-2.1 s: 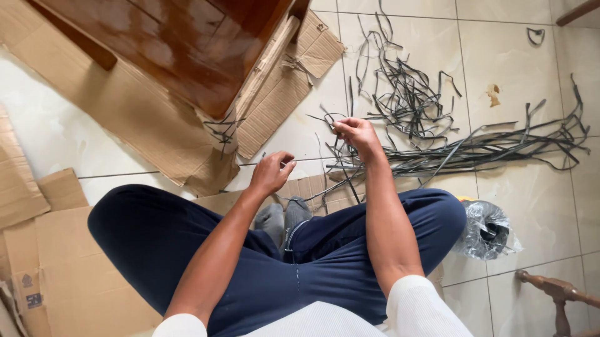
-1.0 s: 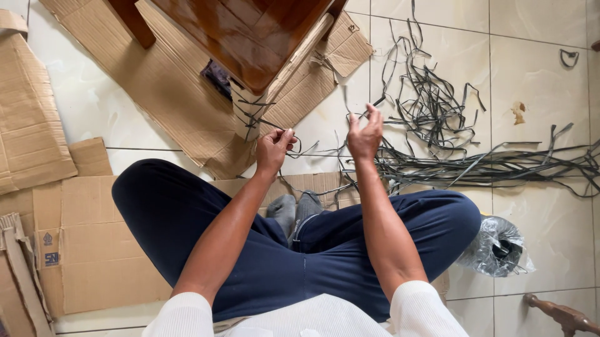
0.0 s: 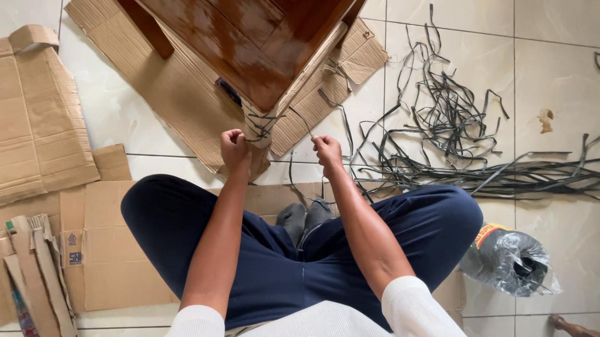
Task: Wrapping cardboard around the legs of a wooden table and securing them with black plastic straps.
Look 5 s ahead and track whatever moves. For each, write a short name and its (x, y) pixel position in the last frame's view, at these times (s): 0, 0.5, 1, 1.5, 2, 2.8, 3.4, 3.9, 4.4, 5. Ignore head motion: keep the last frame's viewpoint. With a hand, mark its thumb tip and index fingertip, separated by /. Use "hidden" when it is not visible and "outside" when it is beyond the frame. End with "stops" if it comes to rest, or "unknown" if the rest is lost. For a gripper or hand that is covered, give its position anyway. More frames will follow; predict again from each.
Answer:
black plastic strap: (298, 129) (279, 131) (276, 146) (268, 142) (265, 159) (261, 164) (266, 162) (262, 160) (260, 158) (262, 155)
left hand: (241, 134)/(239, 132) (251, 117)/(260, 114) (256, 129)/(259, 128) (244, 138)/(241, 140) (259, 162)/(255, 164) (264, 160)/(264, 164) (266, 163)/(265, 164) (266, 162)/(267, 163) (260, 159)/(258, 160) (248, 148)/(254, 150)
right hand: (314, 135)/(315, 141) (296, 134)/(295, 139) (282, 134)/(282, 136) (287, 137)/(284, 140) (278, 150)/(277, 153) (261, 175)/(263, 175) (271, 164)/(273, 159) (263, 155)/(263, 151) stops

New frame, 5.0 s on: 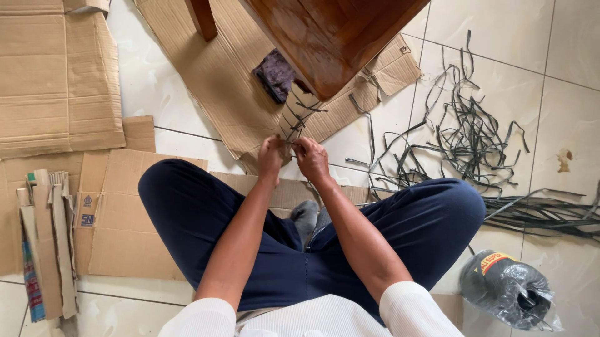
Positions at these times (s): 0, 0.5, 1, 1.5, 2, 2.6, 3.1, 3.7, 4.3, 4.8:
left hand: (276, 136)/(281, 139) (287, 144)/(286, 145) (288, 148)/(289, 141) (284, 148)/(280, 146) (273, 141)/(270, 142) (279, 145)/(277, 144) (293, 151)/(292, 151) (293, 153)/(295, 154) (290, 153)/(290, 149) (282, 140)/(288, 146)
right hand: (294, 145)/(295, 143) (295, 144)/(295, 143) (295, 145)/(294, 141) (295, 150)/(291, 144) (304, 140)/(309, 141) (307, 140)/(312, 142) (291, 159)/(289, 160) (294, 143)/(296, 145) (296, 145)/(292, 140) (295, 144)/(293, 140)

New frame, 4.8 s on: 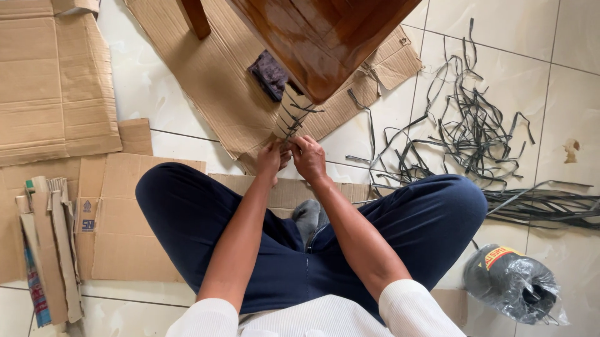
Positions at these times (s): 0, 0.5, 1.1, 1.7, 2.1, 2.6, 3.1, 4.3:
black plastic strap: (287, 143) (288, 140) (287, 140) (286, 140) (289, 140) (288, 140) (288, 140) (291, 128)
left hand: (279, 139)/(285, 145) (285, 139)/(286, 141) (284, 139)/(287, 142) (285, 144)/(283, 141) (285, 141)/(280, 140) (287, 141)/(284, 142) (287, 142)/(284, 138) (305, 144)/(305, 138)
right hand: (292, 143)/(290, 139) (292, 142)/(292, 138) (293, 143)/(291, 139) (293, 146)/(290, 142) (293, 141)/(293, 145) (294, 139)/(294, 142) (292, 142)/(290, 145) (349, 148)/(346, 149)

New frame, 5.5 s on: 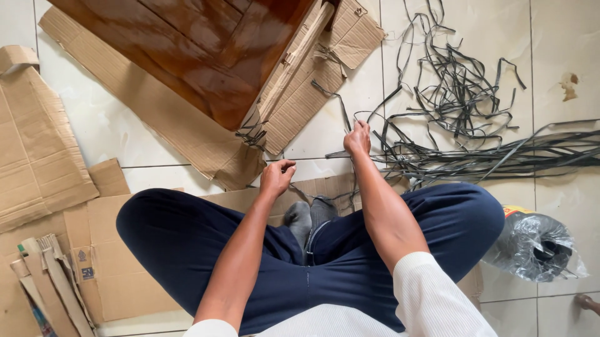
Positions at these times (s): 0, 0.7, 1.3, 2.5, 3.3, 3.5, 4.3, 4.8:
black plastic strap: (358, 122) (287, 154) (284, 158) (268, 139) (264, 163) (262, 169) (259, 171) (262, 156)
left hand: (295, 167)/(293, 163) (281, 156)/(284, 150) (286, 167)/(283, 164) (247, 141)/(240, 148) (254, 162)/(252, 162) (260, 166)/(258, 166) stops
right hand: (354, 133)/(356, 123) (287, 179)/(283, 181) (297, 146)/(291, 146) (291, 135)/(284, 129) (275, 173)/(276, 169) (271, 176)/(270, 171) (266, 178)/(267, 176) (290, 141)/(285, 131)

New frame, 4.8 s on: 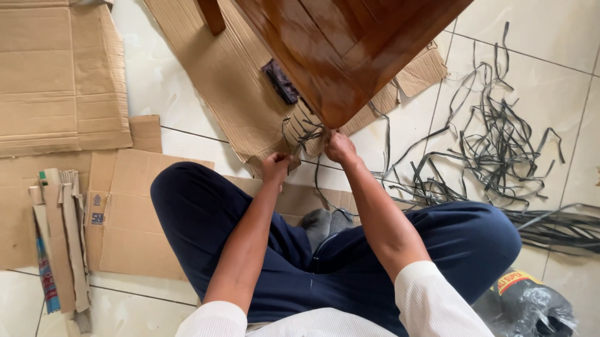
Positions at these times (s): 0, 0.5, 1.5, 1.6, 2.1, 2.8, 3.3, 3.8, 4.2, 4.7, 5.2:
black plastic strap: (300, 146) (300, 154) stops
right hand: (327, 139)/(324, 129) (311, 161)/(308, 159) (302, 170)/(300, 167) (300, 173)/(297, 169) (295, 176)/(290, 170) (306, 149)/(306, 143) (308, 155)/(307, 151) (293, 171)/(292, 169) (299, 160)/(300, 157) (300, 155)/(302, 156) (298, 159)/(298, 158)

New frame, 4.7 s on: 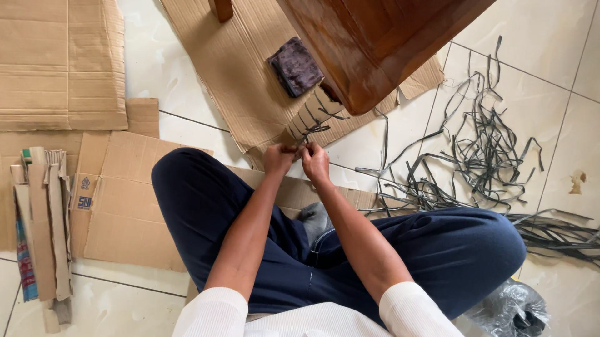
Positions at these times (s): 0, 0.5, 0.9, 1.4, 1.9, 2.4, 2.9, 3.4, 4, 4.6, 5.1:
left hand: (295, 151)/(293, 149) (297, 147)/(291, 148) (293, 144)/(296, 143) (295, 149)/(296, 144) (291, 149)/(288, 146) (282, 142)/(282, 140) (280, 140)/(279, 138) (299, 150)/(298, 149) (297, 152)/(299, 150) (298, 152)/(296, 150) (295, 143)/(295, 141)
right hand: (302, 146)/(303, 148) (301, 150)/(301, 149) (302, 149)/(303, 146) (301, 149)/(302, 146) (303, 151)/(305, 147) (310, 148)/(314, 149) (310, 153)/(313, 153) (299, 157)/(298, 160) (303, 145)/(302, 149) (303, 145)/(304, 141) (305, 146)/(307, 144)

